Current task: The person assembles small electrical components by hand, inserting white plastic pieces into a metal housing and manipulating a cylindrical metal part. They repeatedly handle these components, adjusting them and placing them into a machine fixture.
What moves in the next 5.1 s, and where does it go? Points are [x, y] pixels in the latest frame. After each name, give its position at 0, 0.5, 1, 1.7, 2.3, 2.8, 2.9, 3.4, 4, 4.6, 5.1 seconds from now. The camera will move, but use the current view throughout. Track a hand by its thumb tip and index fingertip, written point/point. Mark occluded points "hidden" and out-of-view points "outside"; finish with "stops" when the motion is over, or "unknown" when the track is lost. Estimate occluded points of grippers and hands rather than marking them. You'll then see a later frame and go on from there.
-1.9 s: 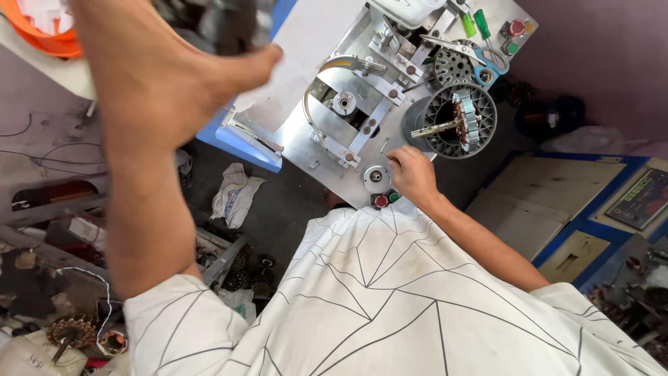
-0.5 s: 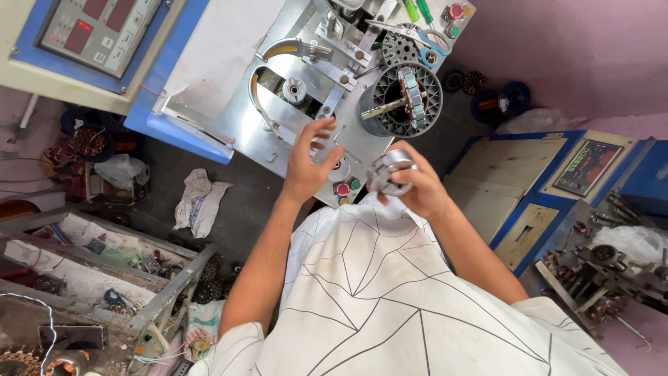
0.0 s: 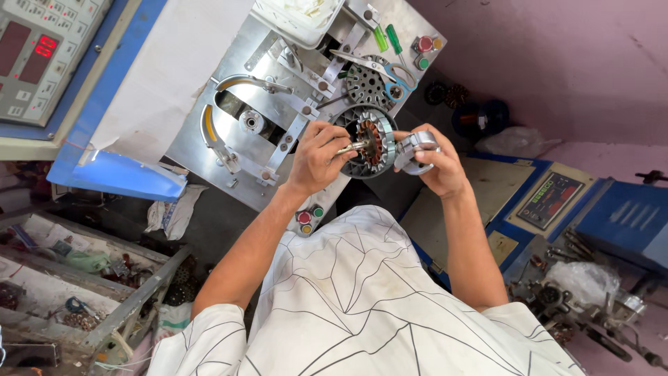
cylindrical silver metal fixture: [416, 153] [413, 162] [387, 192] [347, 238] [346, 205] [333, 192] [335, 194] [394, 193] [360, 216] [300, 221] [298, 198]
copper-wound stator with shaft: [374, 143] [351, 135] [304, 214] [239, 283] [275, 234] [308, 155] [309, 156] [358, 150] [375, 148] [367, 139] [367, 139]
left hand: [355, 156]/[349, 146] [347, 131]/[342, 126] [330, 208]/[309, 190] [270, 285]/[249, 265] [287, 216]/[268, 201] [330, 132]/[307, 130] [332, 135]/[308, 132] [362, 135]/[349, 130] [352, 172]/[343, 154] [285, 221]/[287, 213] [281, 188]/[286, 180]
right hand: [424, 155]/[415, 139] [422, 163]/[404, 146] [368, 206]/[376, 181] [324, 257]/[329, 232] [327, 231]/[325, 204] [329, 197]/[320, 192] [333, 198]/[324, 194] [389, 201]/[390, 185] [358, 238]/[352, 199] [306, 240]/[296, 209] [304, 194]/[300, 196]

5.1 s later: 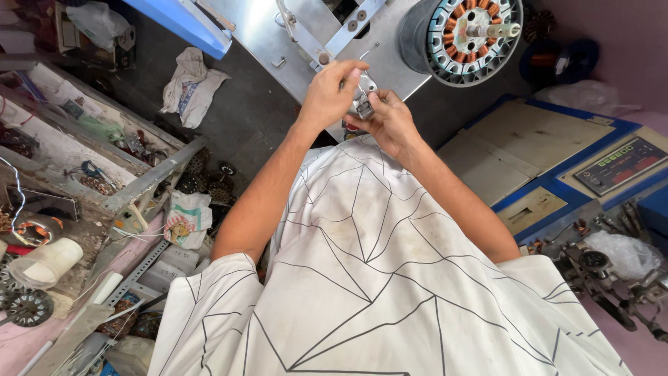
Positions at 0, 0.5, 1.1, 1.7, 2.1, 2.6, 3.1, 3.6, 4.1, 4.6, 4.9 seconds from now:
L-shaped metal hex key: [366, 53] [366, 53] [366, 53] [366, 53] [366, 53] [366, 53] [366, 53] [366, 53] [366, 53] [380, 56] [389, 89]
left hand: [357, 72]/[362, 66] [337, 87]/[351, 65] [333, 96]/[345, 75] [306, 100]/[302, 86] [320, 105]/[317, 100] [340, 97]/[338, 96] [340, 98]/[339, 79] [344, 98]/[339, 66] [368, 112]/[368, 76] stops
right hand: [373, 91]/[365, 95] [371, 96]/[365, 98] [366, 104]/[366, 105] [373, 64]/[378, 53] [373, 83]/[383, 81] [372, 98]/[371, 94] [370, 92]/[376, 80] [372, 90]/[370, 78] [381, 71]/[383, 65] [383, 64]/[387, 58] [392, 86]/[387, 79]

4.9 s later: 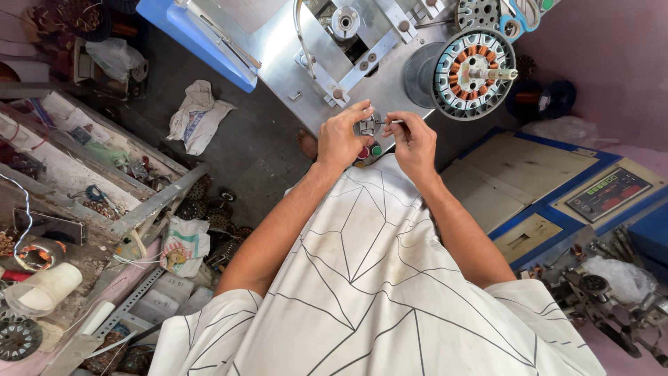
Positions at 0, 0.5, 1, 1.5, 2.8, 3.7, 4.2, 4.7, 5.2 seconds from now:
L-shaped metal hex key: [390, 122] [395, 123] [398, 124] [391, 124] [384, 128] [394, 129] [392, 129] [382, 133] [395, 107]
left hand: [371, 142]/[371, 109] [373, 142]/[374, 109] [375, 143]/[372, 110] [374, 142]/[372, 108] [377, 139]/[371, 110] [377, 119]/[355, 131] [372, 148]/[364, 111] stops
right hand: [393, 121]/[389, 115] [391, 122]/[386, 115] [378, 128]/[387, 118] [394, 122]/[390, 119] [373, 135]/[386, 127] [407, 132]/[413, 132] [386, 132]/[391, 132] [380, 137]/[376, 128] [399, 121]/[394, 112]

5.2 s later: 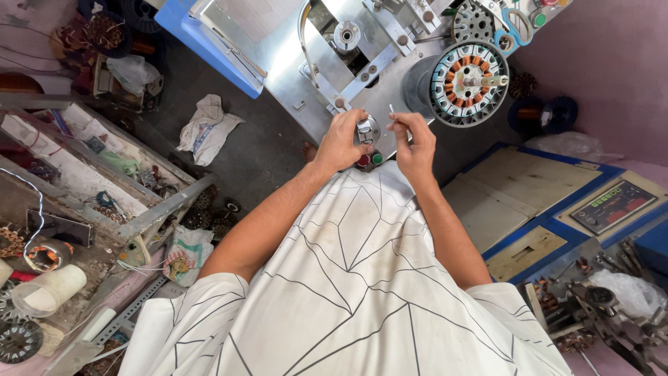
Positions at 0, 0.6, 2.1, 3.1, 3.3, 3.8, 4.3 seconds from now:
L-shaped metal hex key: [392, 116] [377, 133] [383, 136] [375, 128] [381, 136] [385, 142] [390, 137]
right hand: [394, 127]/[389, 118] [394, 139]/[376, 132] [386, 139]/[384, 135] [381, 139]/[376, 138] [379, 140]/[377, 135] [377, 142]/[379, 139] [386, 141]/[387, 138]

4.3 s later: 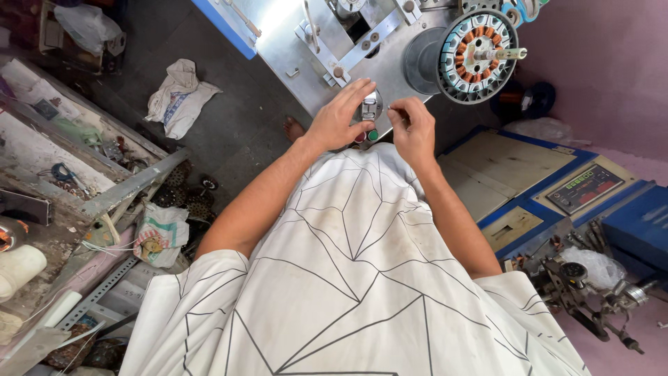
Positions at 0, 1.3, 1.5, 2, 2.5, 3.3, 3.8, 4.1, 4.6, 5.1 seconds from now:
L-shaped metal hex key: [392, 110] [386, 112] [386, 103] [374, 101] [381, 98] [394, 92] [388, 100] [384, 99] [406, 86] [407, 94]
left hand: [372, 129]/[372, 84] [373, 122]/[366, 81] [374, 121]/[367, 78] [359, 122]/[369, 78] [358, 122]/[371, 78] [369, 127]/[365, 80] [372, 119]/[370, 79] [372, 117]/[374, 77] [380, 118]/[379, 77] [383, 123]/[373, 81]
right hand: [388, 113]/[390, 111] [380, 105]/[380, 105] [384, 107]/[386, 104] [380, 107]/[373, 103] [382, 105]/[375, 105] [398, 95]/[397, 93] [392, 99]/[393, 95] [389, 104]/[386, 94] [401, 94]/[406, 87] [396, 97]/[403, 97]

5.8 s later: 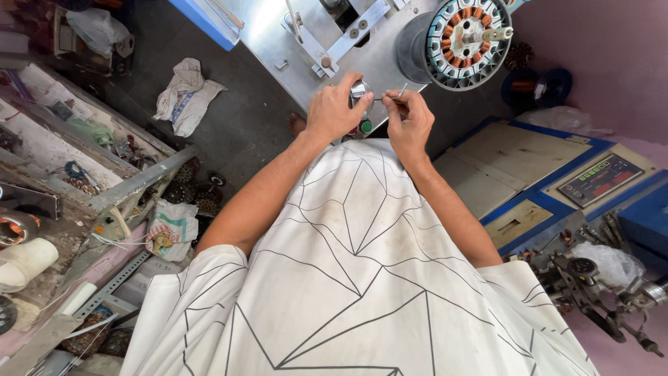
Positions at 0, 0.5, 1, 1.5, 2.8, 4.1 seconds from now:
L-shaped metal hex key: [392, 97] [373, 88] [386, 87] [377, 102] [386, 91] [387, 103]
left hand: [372, 98]/[360, 77] [362, 120]/[358, 77] [366, 118]/[357, 75] [369, 118]/[355, 75] [368, 119]/[357, 74] [365, 112]/[365, 73]
right hand: [386, 97]/[391, 96] [370, 96]/[372, 93] [387, 98]/[385, 90] [378, 109]/[374, 92] [381, 94]/[384, 90] [376, 101]/[378, 94]

